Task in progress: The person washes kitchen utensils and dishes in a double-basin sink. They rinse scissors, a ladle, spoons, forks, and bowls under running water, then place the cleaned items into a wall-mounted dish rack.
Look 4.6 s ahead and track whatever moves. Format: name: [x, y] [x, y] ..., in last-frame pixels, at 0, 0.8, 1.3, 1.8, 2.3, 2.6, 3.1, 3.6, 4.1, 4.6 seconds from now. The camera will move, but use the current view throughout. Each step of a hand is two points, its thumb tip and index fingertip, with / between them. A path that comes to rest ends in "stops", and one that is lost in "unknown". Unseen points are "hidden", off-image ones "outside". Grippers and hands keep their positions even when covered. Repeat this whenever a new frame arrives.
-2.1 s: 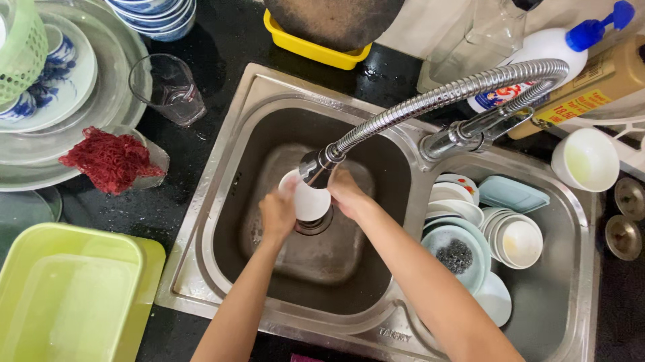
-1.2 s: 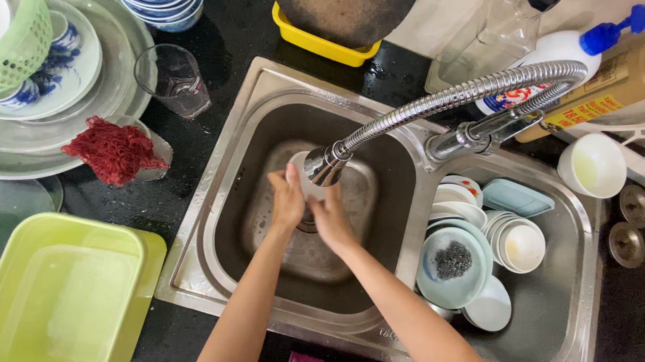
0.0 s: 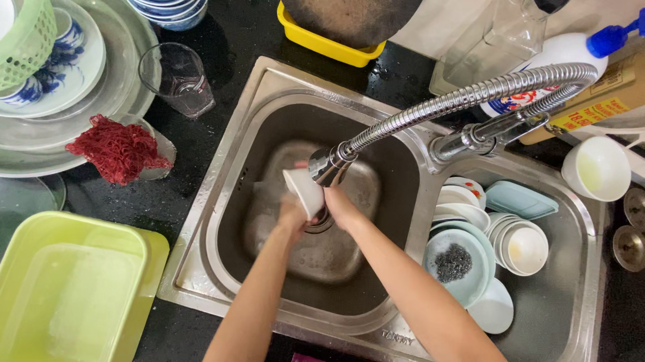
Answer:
small white bowl: [304, 192] [304, 174] [321, 191] [319, 190] [367, 257] [425, 313] outside hidden hidden hidden
chrome faucet lever: [526, 125] [526, 125] [526, 125] [520, 134] [516, 173] [516, 173] hidden hidden hidden hidden
left hand: [311, 192]/[313, 193] [313, 192]/[304, 176] [311, 177]/[304, 175] [326, 194]/[310, 175] [371, 281]/[380, 244] outside/[457, 327] outside unknown
right hand: [318, 173]/[302, 168] [325, 160]/[317, 165] [334, 181]/[328, 192] [524, 135]/[530, 127] [481, 218]/[477, 198] [457, 323]/[424, 262] outside unknown

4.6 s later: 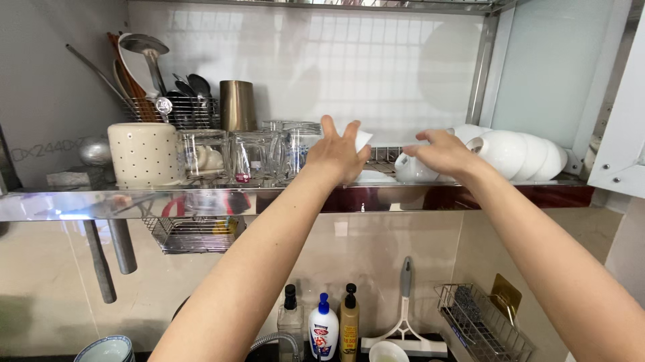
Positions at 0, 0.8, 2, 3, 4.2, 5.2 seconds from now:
small white bowl: [358, 142] [355, 115] [348, 121] [417, 153] hidden hidden
small pale saucer: [373, 177] [361, 176] hidden [330, 161] hidden hidden
left hand: [368, 146]/[354, 121] [379, 115]/[348, 98] [367, 125]/[343, 104] [427, 142]/[389, 149] outside outside
right hand: [406, 148]/[418, 137] [376, 174]/[381, 158] [338, 157]/[342, 150] [414, 173]/[419, 145] outside outside

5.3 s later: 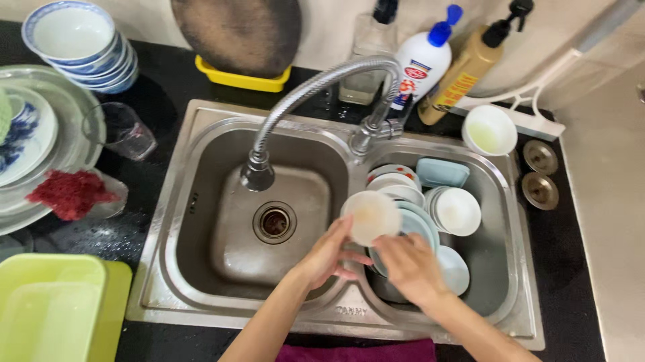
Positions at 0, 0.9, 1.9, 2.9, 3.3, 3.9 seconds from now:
small white bowl with yellowish residue: [370, 217] [270, 197] [260, 198] [244, 188] [250, 193] [250, 201]
chrome faucet lever: [405, 111] [411, 106] [389, 94] stops
left hand: [344, 219]/[353, 223] [242, 188]/[258, 199] [239, 185]/[251, 197] [229, 184]/[237, 188] [235, 188]/[245, 191] [262, 200]/[265, 201]
right hand: [390, 259]/[378, 240] [422, 77]/[414, 100] [282, 213]/[273, 194] [259, 204]/[254, 198] [268, 207]/[259, 197] [247, 192]/[242, 182]

